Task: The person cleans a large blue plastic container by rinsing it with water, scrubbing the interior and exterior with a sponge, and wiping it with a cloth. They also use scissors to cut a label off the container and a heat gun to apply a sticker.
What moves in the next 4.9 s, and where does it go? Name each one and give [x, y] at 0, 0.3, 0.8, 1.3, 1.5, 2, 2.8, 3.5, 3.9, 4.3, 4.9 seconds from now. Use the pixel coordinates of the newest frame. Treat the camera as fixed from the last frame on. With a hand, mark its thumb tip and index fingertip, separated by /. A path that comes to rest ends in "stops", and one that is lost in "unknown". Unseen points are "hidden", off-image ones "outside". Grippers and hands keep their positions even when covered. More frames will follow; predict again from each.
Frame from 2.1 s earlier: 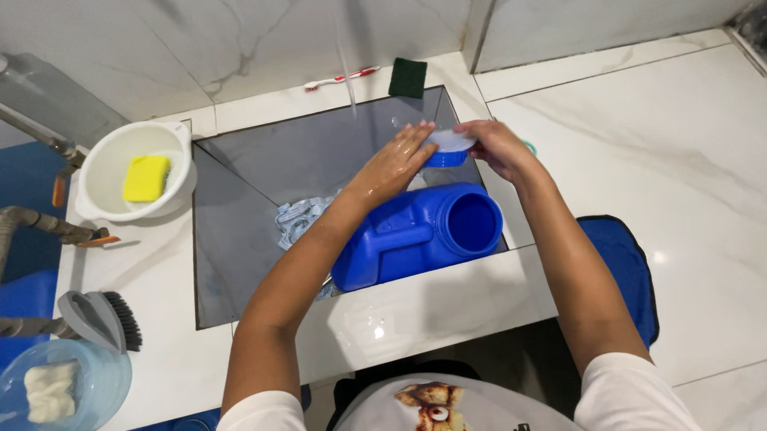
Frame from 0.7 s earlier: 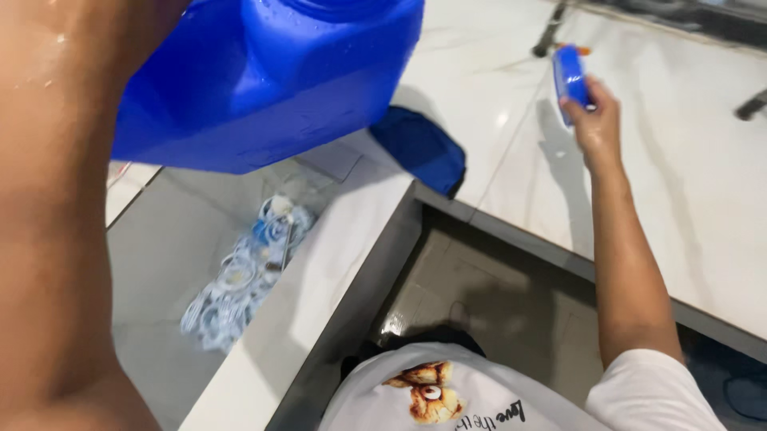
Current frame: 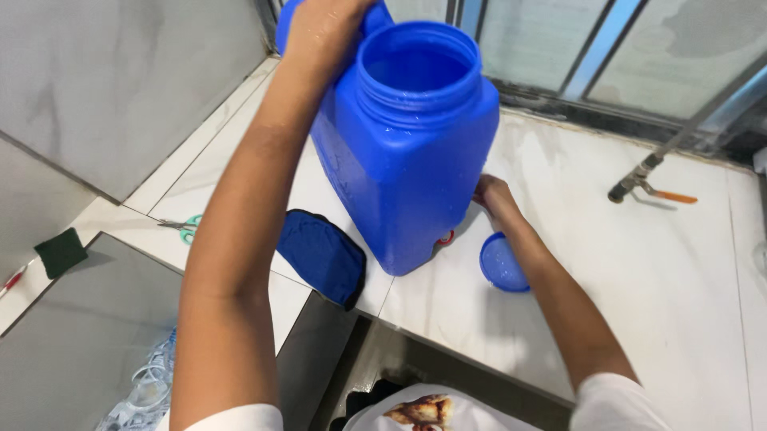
large dark blue plastic container: [401, 150] [403, 156] [394, 192] stops
blue cloth with black trim: [322, 256] [322, 256] [320, 254] [282, 260] [274, 268] [157, 428] outside outside outside outside outside
left hand: [362, 18]/[377, 2] [354, 32]/outside [339, 221]/[329, 212] [306, 283]/[286, 254] [249, 336]/[230, 314] outside outside outside outside outside outside
right hand: [474, 179]/[467, 178] [443, 146]/[433, 146] [481, 148]/[476, 145] [355, 288]/[347, 280] [274, 291]/[271, 263] outside outside outside outside outside outside

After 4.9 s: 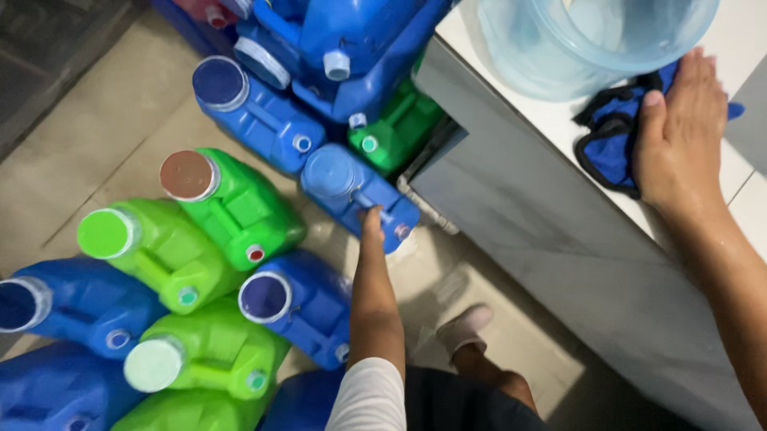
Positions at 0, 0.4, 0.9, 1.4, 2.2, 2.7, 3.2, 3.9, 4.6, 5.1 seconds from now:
blue cloth with black trim: [633, 129] [622, 97] [657, 144] stops
lighter blue plastic container: [357, 200] [369, 206] [529, 213] [700, 251] outside outside outside outside outside outside
lighter blue round screw lid: [328, 172] [312, 170] [550, 65] outside outside outside outside stops
small pink cap: [403, 231] [397, 233] outside outside outside hidden hidden outside outside outside
white and blue plastic seal ring: [328, 182] [316, 182] [742, 273] outside outside outside outside stops
left hand: [382, 188]/[371, 183] [361, 183]/[360, 185] [583, 50]/[579, 53] unknown
right hand: [652, 95]/[697, 47] [627, 72]/[672, 29] [641, 129]/[646, 101] outside outside outside outside outside outside outside

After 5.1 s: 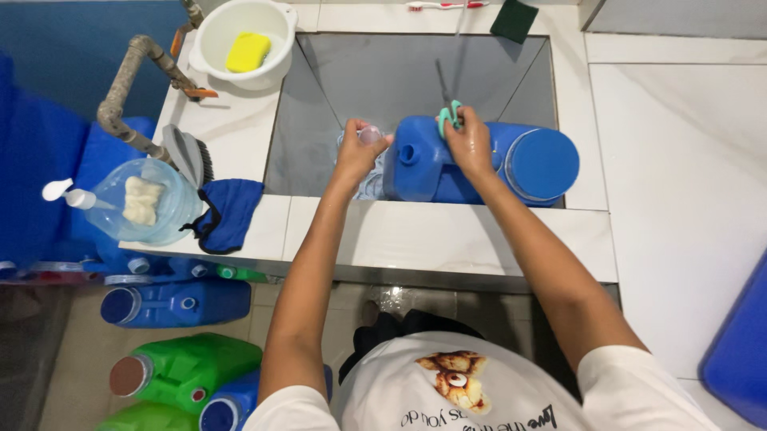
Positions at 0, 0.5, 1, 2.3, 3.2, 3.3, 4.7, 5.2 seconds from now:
lighter blue plastic container: [473, 163] [461, 147] [461, 147] [461, 147] [461, 147] [461, 147] [461, 147] [475, 143]
lighter blue round screw lid: [542, 164] [542, 164] [542, 164] [542, 164] [542, 164] [542, 164] [542, 164] [549, 142]
small pink cap: [369, 135] [341, 132] [328, 142] [299, 114] [299, 101] [300, 99] hidden [501, 204]
scissors with mint green handles: [447, 108] [374, 167] [370, 158] [334, 117] [352, 86] [359, 82] [539, 60] [608, 105]
white and blue plastic seal ring: [511, 170] [511, 170] [511, 170] [511, 170] [511, 170] [511, 170] [511, 170] [524, 122]
left hand: [389, 138]/[372, 134] [359, 140]/[358, 133] [355, 148]/[354, 139] [344, 131]/[341, 121] [338, 123]/[332, 117] [338, 123]/[332, 118] [460, 219]/[467, 194] [527, 154]/[527, 138]
right hand: [445, 118]/[455, 111] [381, 159]/[380, 192] [377, 145]/[372, 178] [348, 127]/[351, 111] [352, 106]/[356, 93] [352, 104]/[356, 92] [537, 74]/[555, 64] [594, 100]/[590, 105]

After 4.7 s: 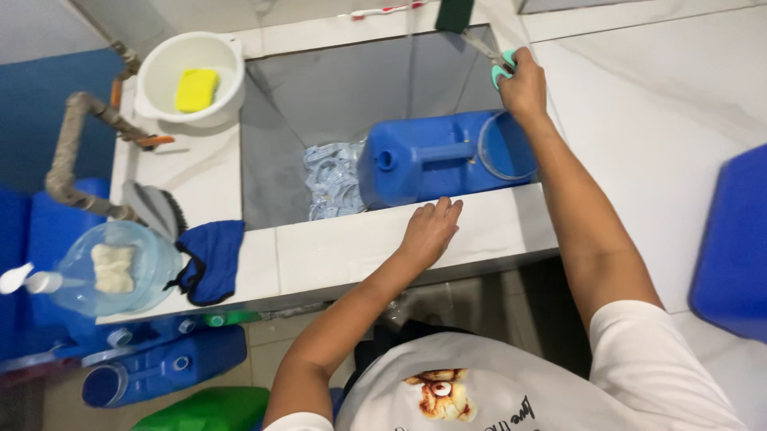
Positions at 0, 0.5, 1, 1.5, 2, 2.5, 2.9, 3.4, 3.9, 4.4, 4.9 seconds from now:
lighter blue plastic container: [441, 158] [457, 155] [378, 174] [352, 175] [355, 175] [333, 175] [350, 175] [350, 176] [341, 181] [353, 174] [359, 179]
lighter blue round screw lid: [508, 146] [543, 143] [396, 163] [357, 173] [358, 173] [349, 170] [361, 174] [362, 180] [359, 177] [352, 174] [347, 114]
scissors with mint green handles: [496, 62] [576, 95] [431, 130] [312, 127] [368, 147] [403, 125] [493, 205] [379, 156] [388, 107] [351, 104] [384, 144]
white and blue plastic seal ring: [484, 148] [509, 128] [403, 192] [391, 184] [357, 145] [378, 165] [379, 169] [383, 173] [387, 177] [366, 209] [362, 100]
left hand: [455, 230]/[458, 205] [508, 157]/[504, 142] [370, 145]/[366, 132] [370, 178]/[329, 172] [359, 165]/[345, 153] [368, 168]/[348, 136] [387, 184]/[366, 147] [343, 150]/[322, 171] [379, 173]/[351, 139] [346, 150]/[329, 161] [359, 114]/[349, 120]
right hand: [496, 75]/[511, 63] [555, 93]/[550, 97] [412, 133]/[412, 123] [314, 123]/[320, 128] [366, 153]/[375, 135] [401, 138]/[396, 135] [480, 211]/[485, 196] [362, 159]/[366, 139] [382, 111]/[372, 102] [351, 108]/[347, 112] [413, 142]/[395, 178]

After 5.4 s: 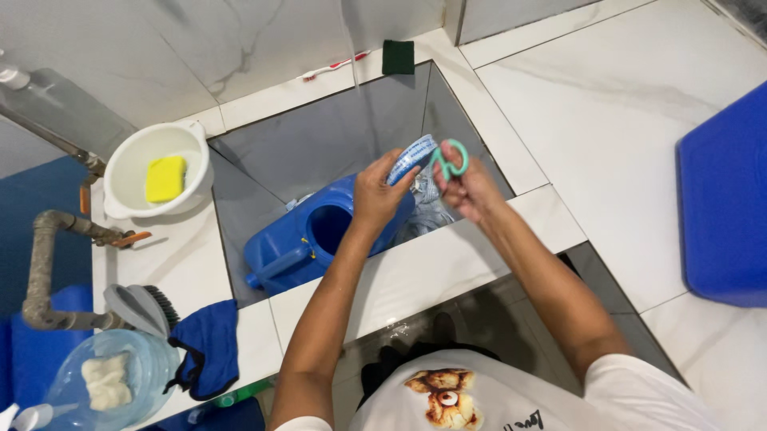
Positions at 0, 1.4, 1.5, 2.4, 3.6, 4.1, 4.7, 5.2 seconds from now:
lighter blue plastic container: [324, 237] [324, 237] [324, 237] [324, 237] [324, 237] [324, 237] [341, 225] [351, 191]
lighter blue round screw lid: [411, 160] [310, 133] [327, 133] [285, 154] [264, 187] [247, 210] [182, 271] [182, 271]
scissors with mint green handles: [447, 159] [458, 90] [471, 95] [517, 115] stops
yellow sponge: [165, 178] [165, 178] [165, 178] [165, 178] [261, 166] [211, 169] [179, 192] [356, 105]
left hand: [408, 164]/[395, 146] [320, 141]/[309, 141] [322, 121]/[311, 127] [278, 151]/[268, 144] [244, 185]/[269, 171] [222, 196]/[242, 188] [292, 278]/[278, 252] [342, 197]/[325, 192]
right hand: [443, 152]/[436, 177] [453, 98]/[459, 99] [468, 106]/[479, 107] [309, 85]/[306, 85] [245, 161]/[258, 165] [215, 175]/[216, 167] [177, 188]/[175, 182] [353, 106]/[354, 93]

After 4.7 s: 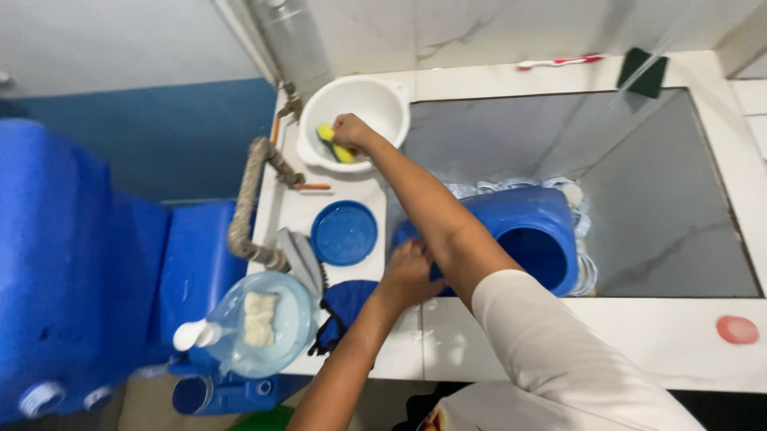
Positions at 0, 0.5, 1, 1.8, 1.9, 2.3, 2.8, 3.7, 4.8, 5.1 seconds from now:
lighter blue plastic container: [497, 239] [517, 208] [557, 216] [514, 183] [530, 180] [513, 190] [527, 195] [466, 197] [485, 202] [511, 204]
small pink cap: [737, 329] [737, 329] [737, 329] [608, 270] [485, 218] [321, 235] stops
yellow sponge: [336, 142] [585, 120] [609, 161] [621, 124] [636, 125] [604, 125] [601, 111] [494, 230] [494, 143] [517, 147]
left hand: [434, 276]/[428, 244] [520, 215]/[503, 203] [591, 210]/[564, 190] [600, 282]/[605, 275] [494, 234]/[495, 225] [402, 212]/[384, 185] [519, 189]/[500, 183] [425, 182]/[409, 193] [455, 184]/[440, 197] [498, 186]/[482, 188]
right hand: [338, 138]/[336, 131] [579, 122]/[581, 106] [599, 157]/[613, 146] [613, 136]/[626, 125] [615, 136]/[632, 128] [594, 137]/[604, 127] [593, 106]/[589, 111] [494, 240]/[487, 222] [486, 172]/[498, 147] [530, 140]/[522, 149]

